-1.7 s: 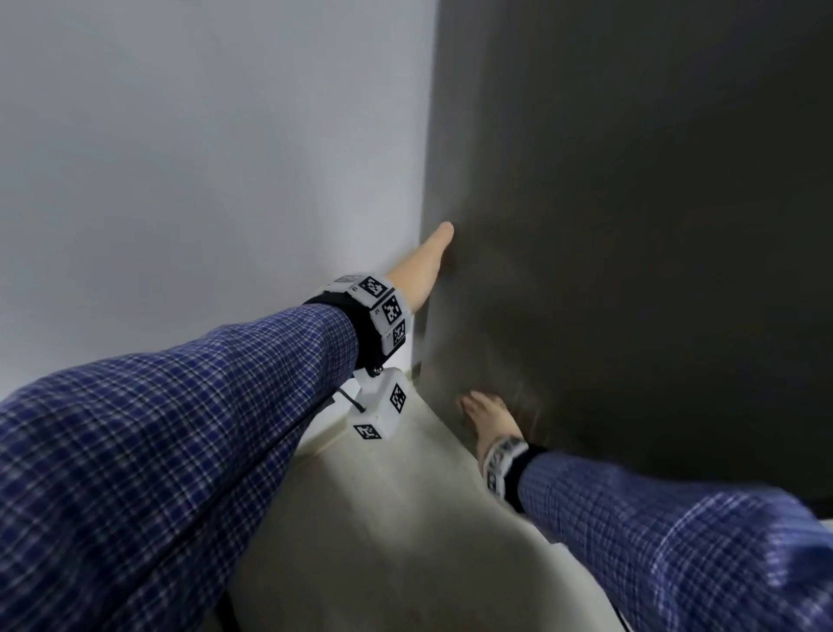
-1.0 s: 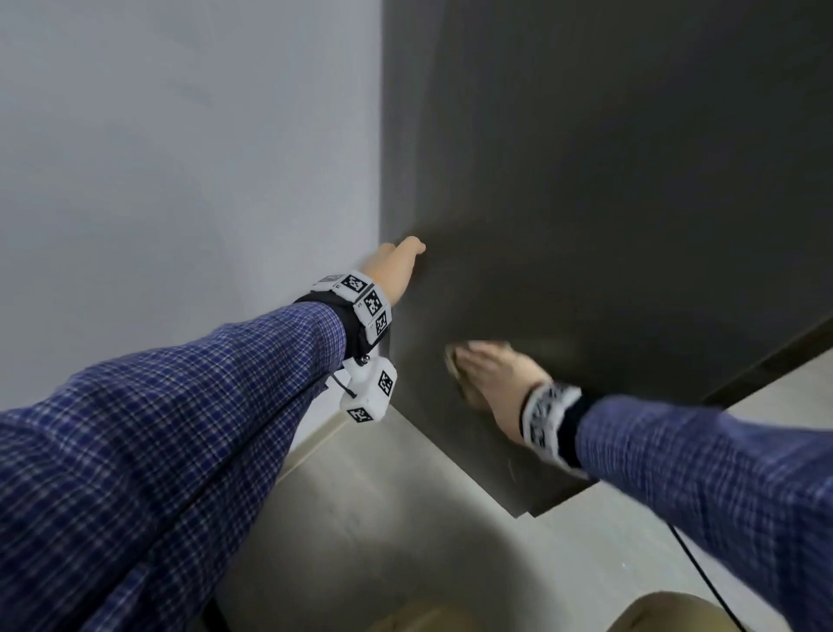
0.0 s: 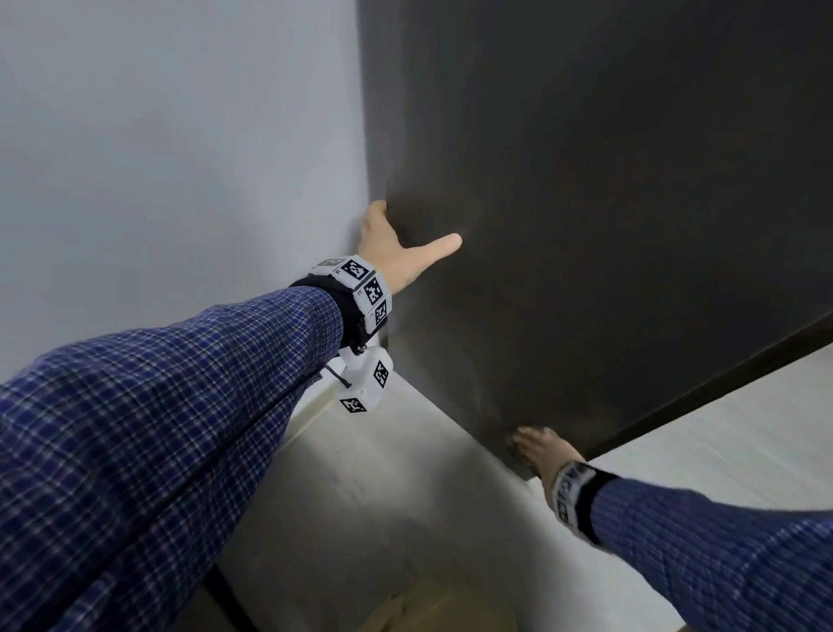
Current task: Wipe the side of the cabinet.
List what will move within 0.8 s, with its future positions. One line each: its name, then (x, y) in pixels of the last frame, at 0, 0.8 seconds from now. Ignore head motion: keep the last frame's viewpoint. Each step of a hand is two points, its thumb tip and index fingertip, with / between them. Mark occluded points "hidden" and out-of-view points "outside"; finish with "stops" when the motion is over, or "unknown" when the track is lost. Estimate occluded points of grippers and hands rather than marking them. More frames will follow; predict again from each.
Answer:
brown woven cleaning cloth: (517, 447) (484, 437)
right hand: (531, 474)/(507, 429) (497, 446)/(479, 424)

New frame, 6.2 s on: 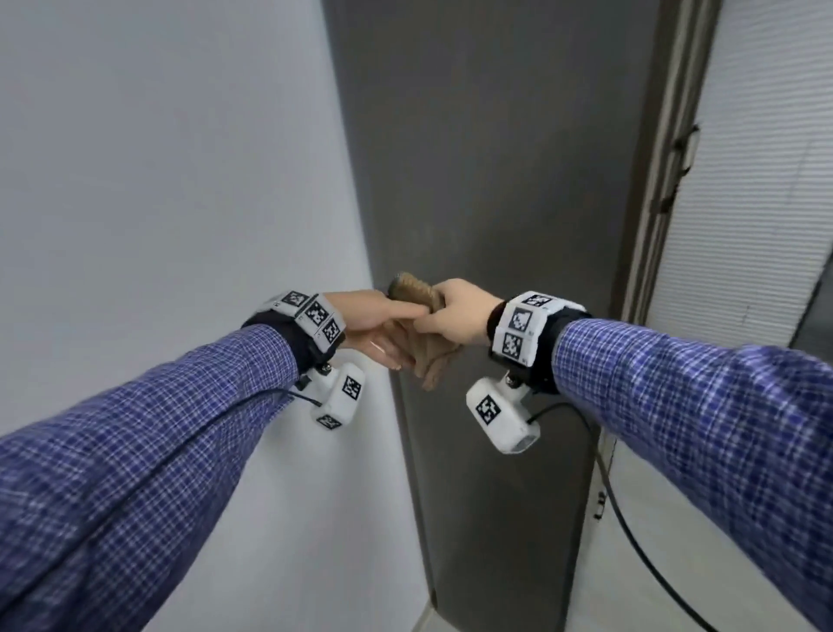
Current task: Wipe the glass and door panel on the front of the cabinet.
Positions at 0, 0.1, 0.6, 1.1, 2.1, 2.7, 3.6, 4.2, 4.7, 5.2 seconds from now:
brown woven cleaning cloth: (422, 328) (439, 304) (645, 183) outside outside outside outside outside outside outside
left hand: (424, 306)/(430, 284) (442, 279)/(443, 261) (649, 126)/(636, 150) outside outside outside outside outside outside outside
right hand: (415, 324)/(421, 326) (439, 293)/(442, 295) (650, 138)/(622, 160) outside outside outside outside outside outside outside

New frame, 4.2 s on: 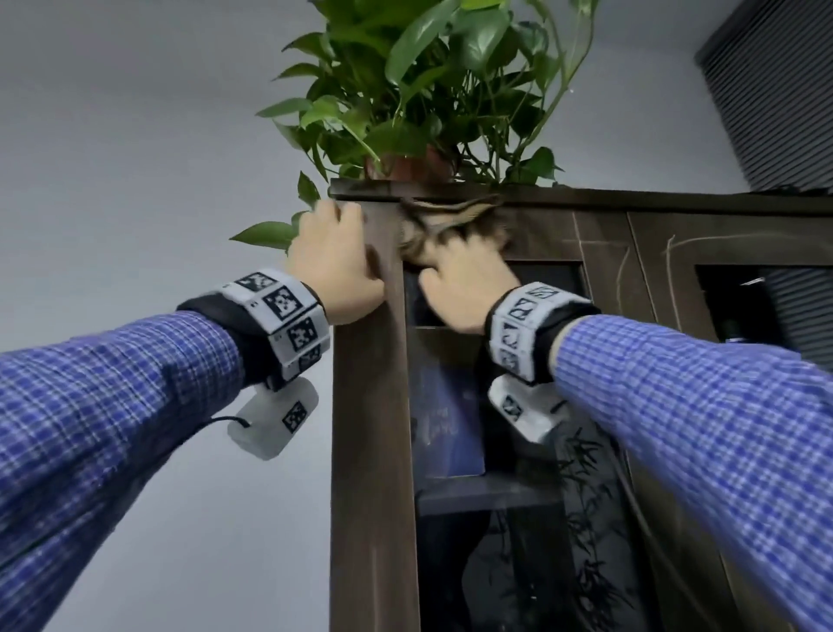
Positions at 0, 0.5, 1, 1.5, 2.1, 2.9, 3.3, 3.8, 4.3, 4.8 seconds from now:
brown woven cleaning cloth: (450, 225) (576, 225) (608, 299) (609, 356) (408, 318) (345, 584) outside outside outside outside
left hand: (373, 275)/(357, 236) (446, 327)/(405, 252) (504, 365)/(470, 282) (501, 367)/(466, 288) (323, 348)/(347, 313) (352, 472)/(331, 471) outside/(375, 520) outside/(377, 591) outside outside
right hand: (429, 270)/(437, 256) (551, 261)/(559, 226) (581, 340)/(586, 317) (585, 416)/(602, 403) (390, 387)/(392, 353) outside/(341, 622) outside outside outside outside

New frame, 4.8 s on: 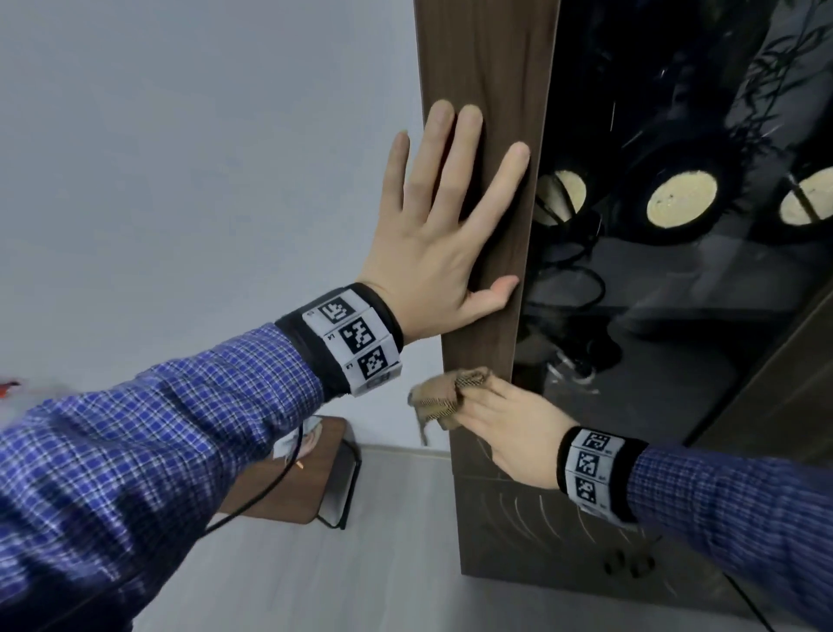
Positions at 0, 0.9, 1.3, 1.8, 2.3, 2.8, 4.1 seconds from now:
brown woven cleaning cloth: (445, 397) (491, 473) (487, 474) (595, 436) (675, 406) (576, 457) (757, 415)
left hand: (514, 268)/(493, 160) (501, 321)/(484, 239) (501, 320)/(487, 235) (540, 332)/(600, 266) (646, 361)/(731, 281) (645, 369)/(730, 295) (656, 352)/(735, 288)
right hand: (501, 448)/(457, 401) (551, 519)/(520, 477) (560, 524)/(517, 476) (637, 493)/(618, 457) (691, 431)/(695, 429) (569, 473)/(577, 464) (752, 427)/(735, 419)

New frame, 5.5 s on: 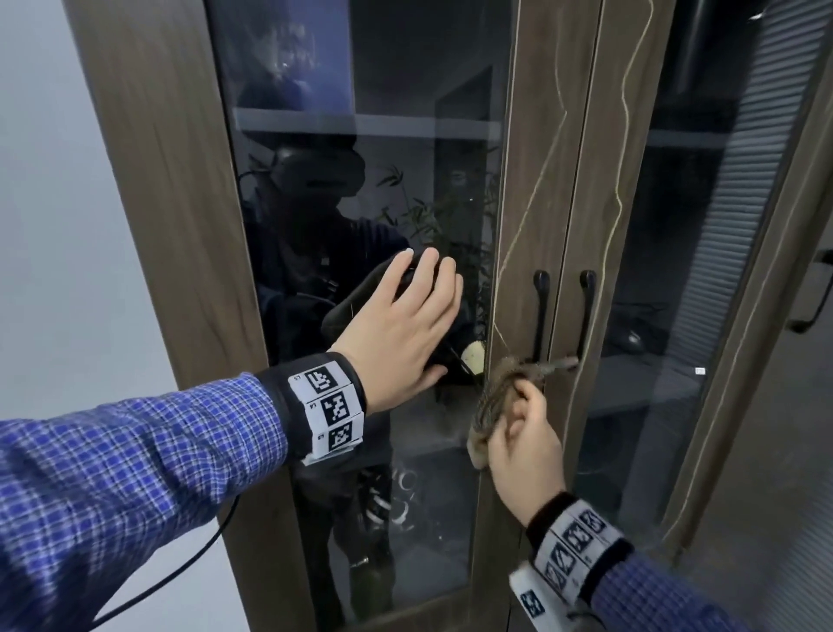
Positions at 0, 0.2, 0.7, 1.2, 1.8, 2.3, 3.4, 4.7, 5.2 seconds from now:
brown woven cleaning cloth: (500, 401) (509, 407) (490, 351) (486, 367) (492, 272) (489, 290) outside outside outside
left hand: (451, 361)/(451, 269) (452, 362)/(454, 270) (445, 358)/(451, 264) (430, 347)/(445, 265) (421, 345)/(445, 273) (437, 344)/(445, 269) (502, 195)/(451, 40) (378, 147)/(383, 27) (374, 150)/(385, 23)
right hand: (501, 423)/(512, 380) (515, 443)/(519, 383) (491, 389)/(501, 342) (489, 394)/(487, 345) (495, 314)/(490, 276) (502, 324)/(490, 287) outside outside outside

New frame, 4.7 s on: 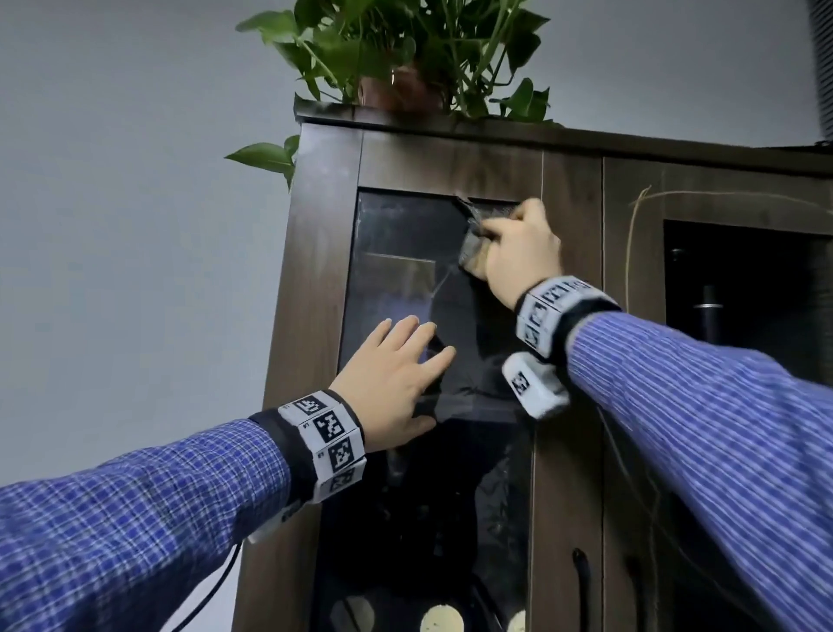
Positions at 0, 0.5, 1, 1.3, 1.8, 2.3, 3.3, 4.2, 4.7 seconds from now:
brown woven cleaning cloth: (476, 244) (476, 238) (415, 258) (421, 231) (463, 239) (540, 373) (629, 427) (625, 209) (666, 194)
left hand: (430, 427)/(443, 352) (427, 428)/(444, 351) (399, 447)/(425, 371) (405, 426)/(434, 354) (404, 426)/(435, 356) (474, 429)/(460, 388) (585, 444)/(576, 360) (611, 335)/(594, 317) (625, 336)/(613, 325)
right hand: (489, 245)/(484, 241) (466, 247)/(482, 233) (420, 271)/(417, 252) (419, 236)/(428, 220) (466, 256)/(471, 229) (552, 381)/(532, 366) (641, 438)/(618, 433) (633, 206)/(635, 200) (674, 187)/(691, 188)

